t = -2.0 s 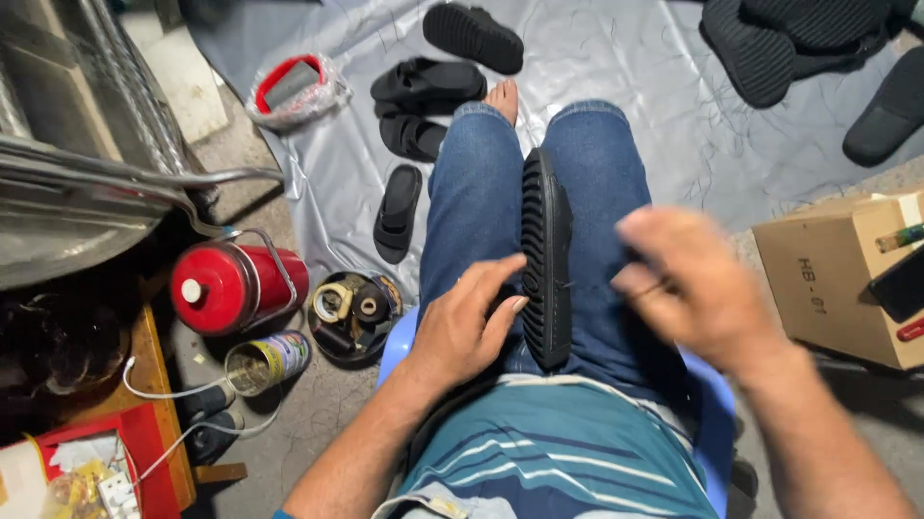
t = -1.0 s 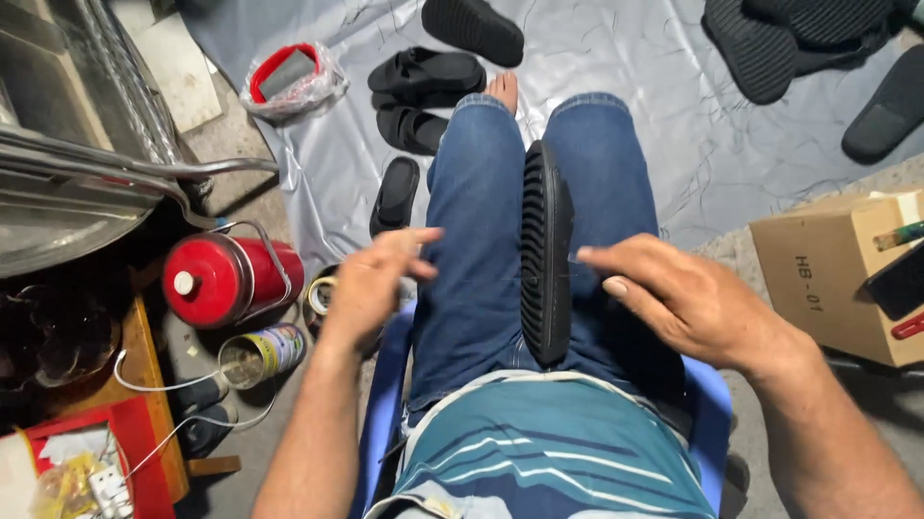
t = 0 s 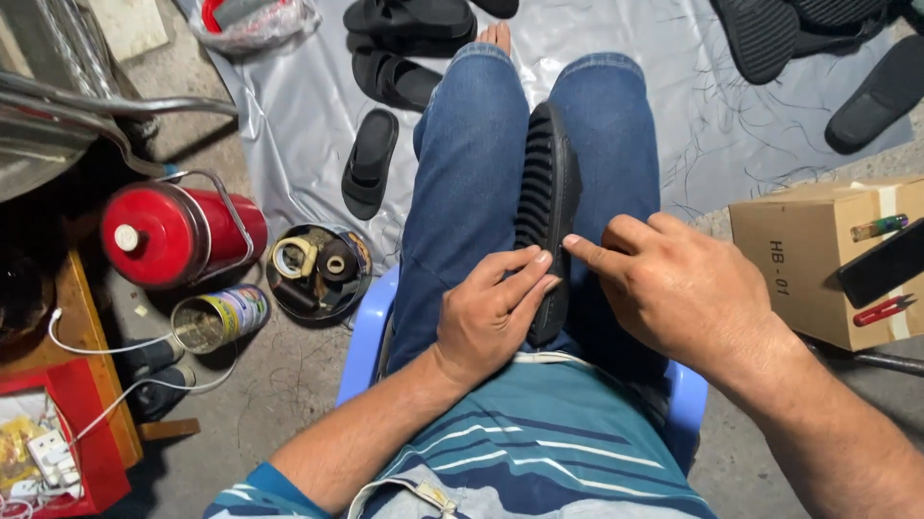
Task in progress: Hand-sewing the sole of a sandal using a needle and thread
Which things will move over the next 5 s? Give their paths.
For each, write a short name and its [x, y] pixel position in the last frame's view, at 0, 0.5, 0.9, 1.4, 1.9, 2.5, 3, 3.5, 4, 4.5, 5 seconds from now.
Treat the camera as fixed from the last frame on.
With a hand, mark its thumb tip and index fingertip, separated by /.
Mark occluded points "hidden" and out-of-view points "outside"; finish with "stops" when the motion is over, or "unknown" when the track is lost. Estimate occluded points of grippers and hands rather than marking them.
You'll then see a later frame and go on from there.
sewing awl with hooked needle: [599, 264] [576, 245] [589, 248] [588, 252] [678, 258] [618, 266] [838, 218] [618, 256] [610, 250] [613, 252] [604, 248]
black sewing thread: hidden hidden [514, 259] [555, 250] [601, 241] [576, 258] [611, 234] [583, 243] [568, 235] [498, 243] hidden
left hand: [551, 280]/[548, 255] [547, 276]/[541, 255] [478, 283]/[488, 276] [535, 265]/[544, 232] [552, 271]/[570, 222] [557, 261]/[564, 251] [547, 284]/[557, 275] [530, 320]/[552, 325] [515, 267]/[544, 238] [451, 220]/[454, 200] [551, 271]/[540, 239]
right hand: [608, 273]/[572, 236] [573, 251]/[568, 238] [591, 267]/[572, 240] [589, 272]/[571, 240] [687, 273]/[633, 225] [594, 265]/[588, 266] [912, 124]/[897, 129] [594, 247]/[585, 235] [574, 234]/[571, 228] [621, 271]/[578, 232] [616, 260]/[570, 230]

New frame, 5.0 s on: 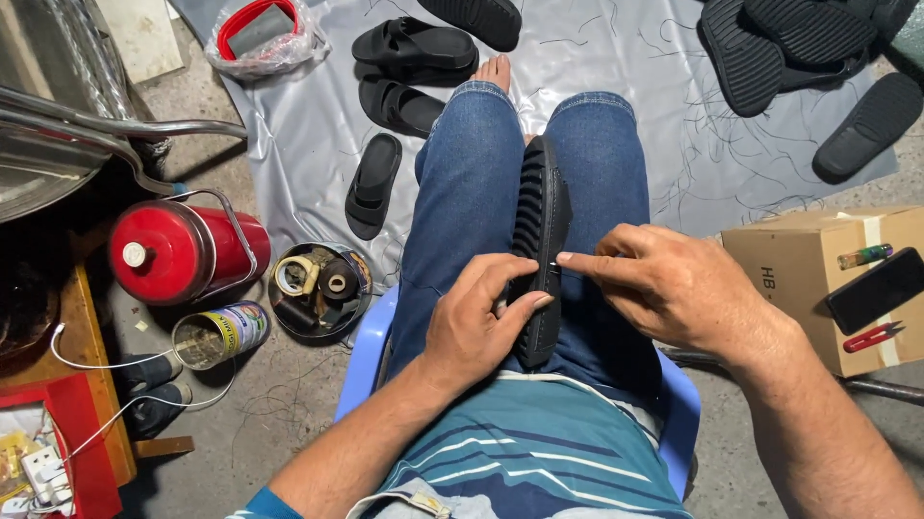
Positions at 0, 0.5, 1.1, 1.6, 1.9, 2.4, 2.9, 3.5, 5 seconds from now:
sewing awl with hooked needle: [593, 275] [594, 277] [574, 268] [580, 270] [581, 270] [676, 274] [633, 278] [811, 238] [604, 266]
black sewing thread: hidden hidden hidden hidden hidden [604, 252] [574, 268] [608, 262] hidden
left hand: [543, 296]/[532, 266] [544, 299]/[539, 273] [548, 297]/[546, 271] [525, 303]/[534, 299] [531, 283]/[538, 247] [571, 294]/[576, 236] [553, 264]/[559, 254] [531, 295]/[541, 265] [441, 240]/[443, 204]
right hand: [604, 287]/[561, 258] [602, 291]/[564, 260] [571, 271]/[565, 263] [589, 284]/[564, 259] [588, 283]/[564, 257] [683, 290]/[633, 238] [592, 276]/[585, 280] [771, 202]/[785, 180] [613, 279]/[568, 252]

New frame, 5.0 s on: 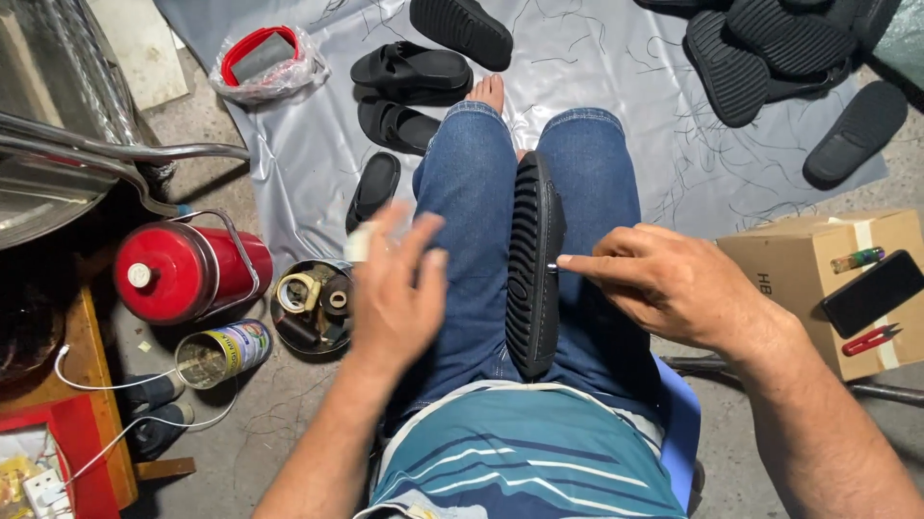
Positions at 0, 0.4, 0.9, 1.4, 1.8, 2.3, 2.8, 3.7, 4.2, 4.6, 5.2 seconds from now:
sewing awl with hooked needle: [595, 275] [590, 272] [593, 275] [574, 269] [582, 268] [575, 272] [660, 274] [594, 287] [618, 278] [615, 263] [607, 268]
black sewing thread: hidden hidden hidden hidden [520, 277] hidden hidden [563, 293] [567, 272] [570, 252] [475, 257]
left hand: [437, 254]/[438, 219] [541, 296]/[527, 264] [539, 295]/[534, 269] [544, 293]/[543, 270] [495, 294]/[499, 287] [519, 276]/[521, 255] [544, 280]/[561, 236] [546, 302]/[552, 295] [509, 285]/[522, 267] [551, 335]/[555, 261] [383, 216]/[374, 225]
right hand: [605, 287]/[560, 262] [602, 283]/[556, 256] [598, 290]/[557, 258] [577, 270]/[556, 254] [583, 281]/[568, 258] [576, 289]/[558, 259] [673, 290]/[619, 244] [573, 298]/[581, 293] [588, 278]/[585, 263] [582, 252]/[573, 247] [621, 282]/[577, 247]

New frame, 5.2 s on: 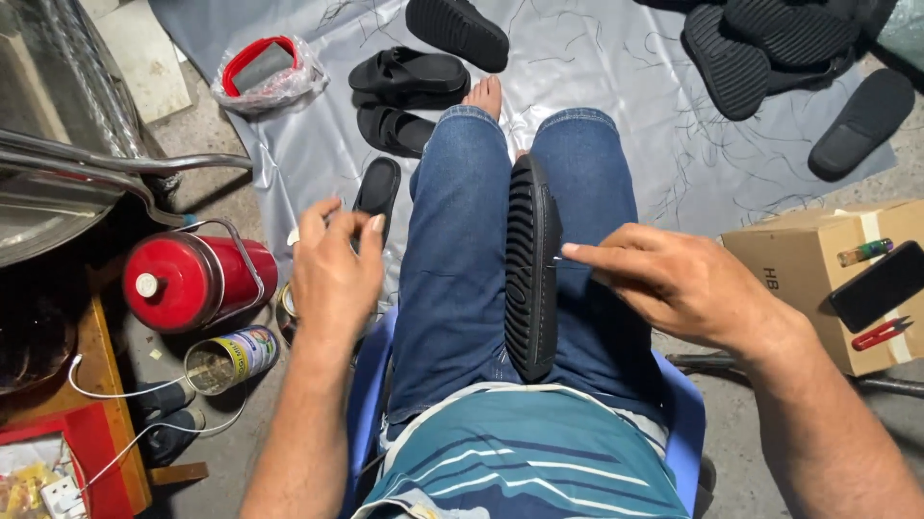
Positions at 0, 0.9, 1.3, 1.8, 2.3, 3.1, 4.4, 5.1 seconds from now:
sewing awl with hooked needle: [599, 270] [581, 268] [567, 264] [577, 273] [580, 274] [652, 281] [607, 272] [607, 260]
black sewing thread: [469, 261] hidden hidden [508, 280] [541, 274] [589, 266] [605, 208] [597, 216]
left hand: [376, 223]/[368, 232] [535, 285]/[530, 268] [541, 289]/[534, 270] [478, 302]/[489, 296] [530, 284]/[542, 252] [562, 283]/[568, 261] [498, 353]/[518, 368] [420, 231]/[443, 235]
right hand: [614, 284]/[568, 249] [581, 276]/[552, 249] [562, 266]/[557, 251] [589, 286]/[564, 260] [594, 291]/[563, 260] [668, 304]/[611, 252] [579, 265]/[572, 249] [602, 287]/[588, 233]

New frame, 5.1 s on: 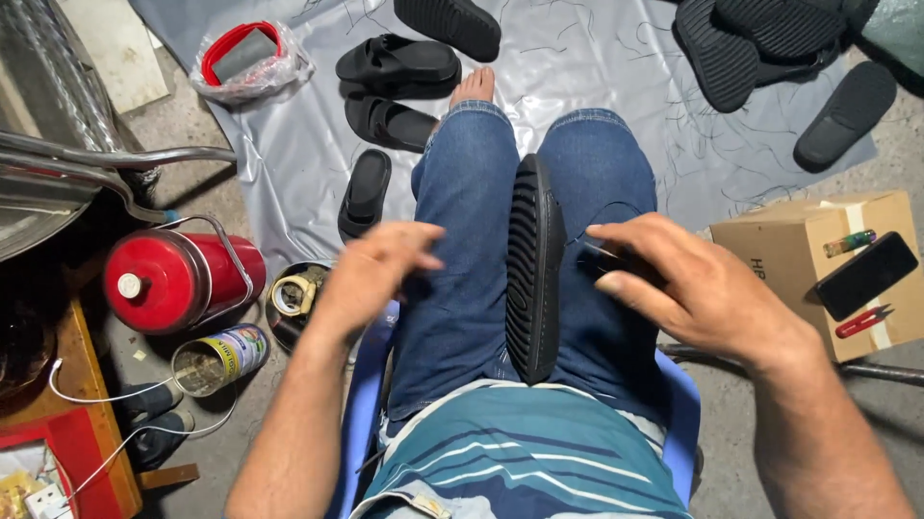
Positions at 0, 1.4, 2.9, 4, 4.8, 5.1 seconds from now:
sewing awl with hooked needle: [612, 259] [584, 268] [610, 276] [596, 274] [600, 251] [595, 251]
black sewing thread: [601, 215] [602, 208] [603, 213] [614, 213] [563, 236] [553, 237]
left hand: [421, 230]/[443, 234] [535, 296]/[534, 271] [500, 283]/[561, 232] [537, 298]/[545, 287] [495, 375]/[514, 381] [533, 292]/[530, 238]
right hand: [608, 287]/[593, 233] [589, 273]/[554, 252] [629, 304]/[571, 250] [567, 282]/[573, 279] [569, 241]/[560, 233] [558, 242]/[555, 234]

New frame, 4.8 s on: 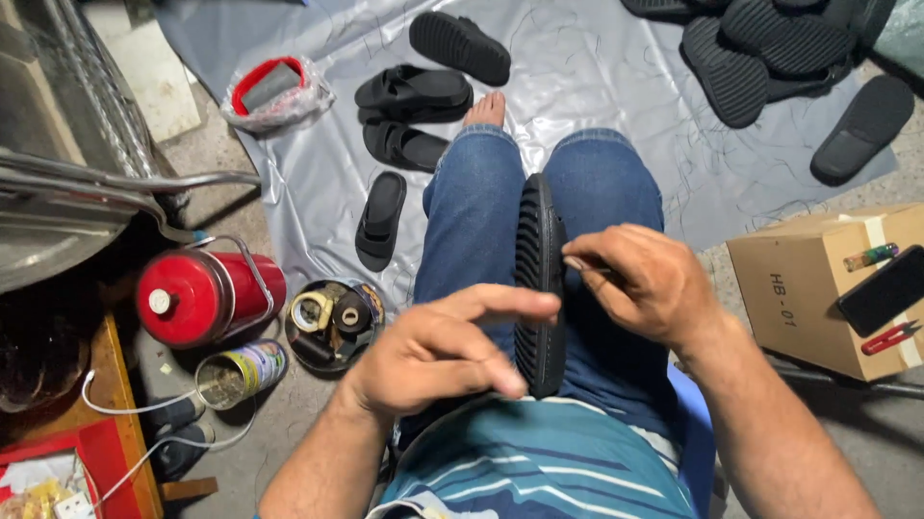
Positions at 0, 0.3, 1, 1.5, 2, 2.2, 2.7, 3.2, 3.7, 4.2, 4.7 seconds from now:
sewing awl with hooked needle: [602, 267] [598, 268] [604, 275] [598, 273] [594, 280] [592, 275] [575, 263] [590, 272] [626, 288] [671, 286] [600, 284]
black sewing thread: [566, 252] [557, 254] [484, 278] hidden hidden hidden hidden hidden hidden [602, 260] [566, 289]
left hand: [495, 385]/[514, 390] [537, 308]/[534, 255] [448, 248]/[448, 230] [544, 298]/[531, 268] [544, 298]/[539, 277] [547, 296]/[538, 273] [545, 297]/[543, 269] [532, 286]/[546, 282] [511, 286]/[568, 240] [572, 272]/[578, 262] [549, 306]/[555, 296]
right hand: [572, 257]/[563, 249] [562, 258]/[558, 251] [614, 287]/[568, 255] [614, 285]/[560, 260] [602, 292]/[561, 256] [605, 285]/[560, 255] [575, 276]/[565, 255] [593, 286]/[563, 257] [641, 310]/[584, 259] [644, 320]/[623, 226] [575, 290]/[582, 287]

